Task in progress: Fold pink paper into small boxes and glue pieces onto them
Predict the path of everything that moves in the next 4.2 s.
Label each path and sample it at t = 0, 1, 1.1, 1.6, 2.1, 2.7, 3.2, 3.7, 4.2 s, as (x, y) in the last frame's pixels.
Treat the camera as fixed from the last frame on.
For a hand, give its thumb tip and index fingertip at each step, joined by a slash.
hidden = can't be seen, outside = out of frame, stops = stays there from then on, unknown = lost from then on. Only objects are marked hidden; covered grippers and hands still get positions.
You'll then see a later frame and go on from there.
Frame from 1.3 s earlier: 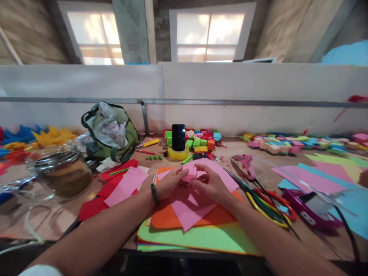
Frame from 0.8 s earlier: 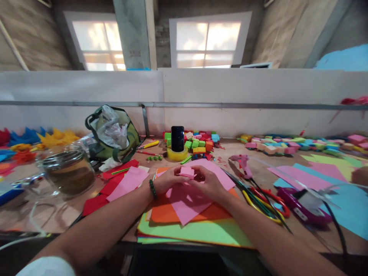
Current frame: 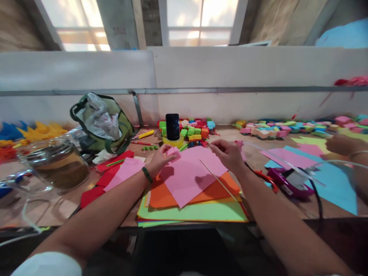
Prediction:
small pink paper box: (173, 154) (185, 171) (183, 164) (178, 157) (178, 161) (181, 157) (184, 162) stops
pink hot glue gun: (239, 146) (239, 146) (239, 146) (239, 146) (237, 147) (242, 145) (210, 166) (212, 168) (213, 169)
left hand: (179, 157)/(174, 151) (190, 181)/(191, 170) (187, 174)/(188, 162) (183, 162)/(182, 155) (183, 165)/(184, 156) (186, 166)/(184, 156) (189, 171)/(189, 159) stops
right hand: (212, 145)/(212, 147) (231, 177)/(229, 180) (234, 172)/(233, 175) (240, 162)/(245, 166) (236, 148)/(237, 148) (236, 155)/(234, 155) (213, 181)/(207, 170) (213, 183)/(210, 174) (212, 182)/(208, 174)

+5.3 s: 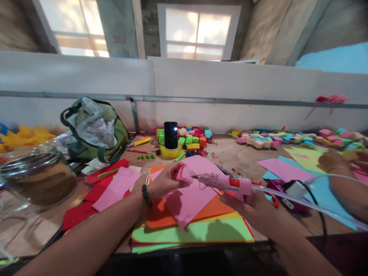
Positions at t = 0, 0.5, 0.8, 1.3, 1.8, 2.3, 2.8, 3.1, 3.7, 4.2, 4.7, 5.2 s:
small pink paper box: (185, 174) (184, 172) (175, 159) (151, 147) (158, 153) (175, 168) (177, 172) (178, 172) (178, 173) (180, 175) stops
pink hot glue gun: (225, 183) (240, 147) (237, 152) (233, 161) stops
small green paper piece: hidden hidden hidden hidden (174, 161) (190, 169) (188, 171) (188, 171) (188, 172) (190, 175) (189, 175) (189, 178)
left hand: (191, 185)/(188, 171) (191, 182)/(187, 170) (179, 166)/(176, 156) (156, 150)/(156, 146) (162, 158)/(161, 153) (181, 176)/(178, 165) (181, 179)/(182, 166) (182, 179)/(183, 167) (183, 179)/(184, 167) (183, 181)/(185, 171) (185, 182)/(184, 169) (186, 187)/(186, 171)
right hand: (220, 196)/(211, 183) (232, 152)/(242, 163) unknown

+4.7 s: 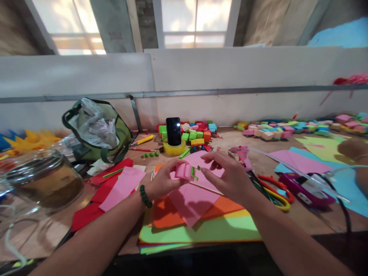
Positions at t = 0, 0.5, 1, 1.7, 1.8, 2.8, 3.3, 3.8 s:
small pink paper box: (185, 172) (185, 174) (186, 177) (185, 177) (185, 177) (187, 168) (215, 168) (228, 119)
small green paper piece: (195, 173) (195, 177) (197, 181) (196, 181) (197, 181) hidden hidden hidden
left hand: (191, 180)/(189, 166) (192, 186)/(192, 169) (193, 191)/(194, 173) (193, 190)/(193, 172) (193, 190)/(193, 172) (190, 179)/(187, 157) (188, 179)/(184, 152) (187, 181)/(190, 167)
right hand: (203, 170)/(202, 163) (200, 175)/(197, 158) (193, 179)/(194, 155) (198, 178)/(197, 152) (198, 177)/(198, 152) (191, 173)/(191, 160) (208, 171)/(200, 158) (228, 121)/(229, 121)

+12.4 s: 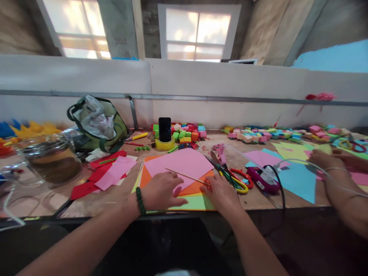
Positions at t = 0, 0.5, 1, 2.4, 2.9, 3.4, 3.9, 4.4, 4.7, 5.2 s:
wooden skewer: (187, 176) (214, 169) (211, 164) (211, 164) (211, 164) (211, 164) (211, 164) (211, 164) hidden hidden
large pink paper sheet: (178, 168) (177, 168) (175, 173) (179, 171) (181, 173) (171, 177) (164, 175) (177, 175) (175, 176) (176, 179)
left hand: (184, 197)/(180, 186) (168, 194)/(172, 196) (141, 193)/(151, 190) (140, 197)/(146, 194) (143, 199)/(149, 199) (129, 204)/(134, 202) (142, 209)/(152, 208) (132, 201)/(139, 200) (150, 173)/(145, 181) (158, 174)/(155, 167)
right hand: (205, 184)/(206, 182) (226, 184)/(226, 189) (225, 183)/(225, 187) (215, 184)/(209, 184) (216, 184)/(210, 181) (213, 178)/(209, 182) (197, 186)/(190, 175) (198, 192)/(194, 193) (199, 179)/(205, 187) (194, 176)/(199, 173)

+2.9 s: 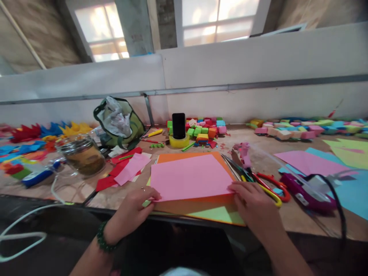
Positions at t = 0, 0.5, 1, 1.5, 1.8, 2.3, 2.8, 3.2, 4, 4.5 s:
large pink paper sheet: (191, 178) (179, 183) (169, 181) (185, 180) (183, 180) (186, 181) (181, 188) (185, 177) (193, 165) (191, 164)
left hand: (152, 201)/(158, 201) (138, 205)/(143, 204) (149, 213)/(158, 214) (142, 202)/(148, 201) (160, 175)/(155, 182) (170, 174)/(167, 166) (170, 183)/(170, 172) (172, 165)/(176, 161) (179, 156)/(181, 159) (178, 154)/(179, 154)
right hand: (235, 192)/(227, 188) (231, 185)/(226, 189) (210, 193)/(202, 180) (212, 200)/(206, 201) (214, 184)/(221, 193) (208, 180)/(214, 176) (203, 173)/(207, 173) (208, 165)/(210, 159) (217, 163)/(221, 155) (222, 159)/(226, 157)

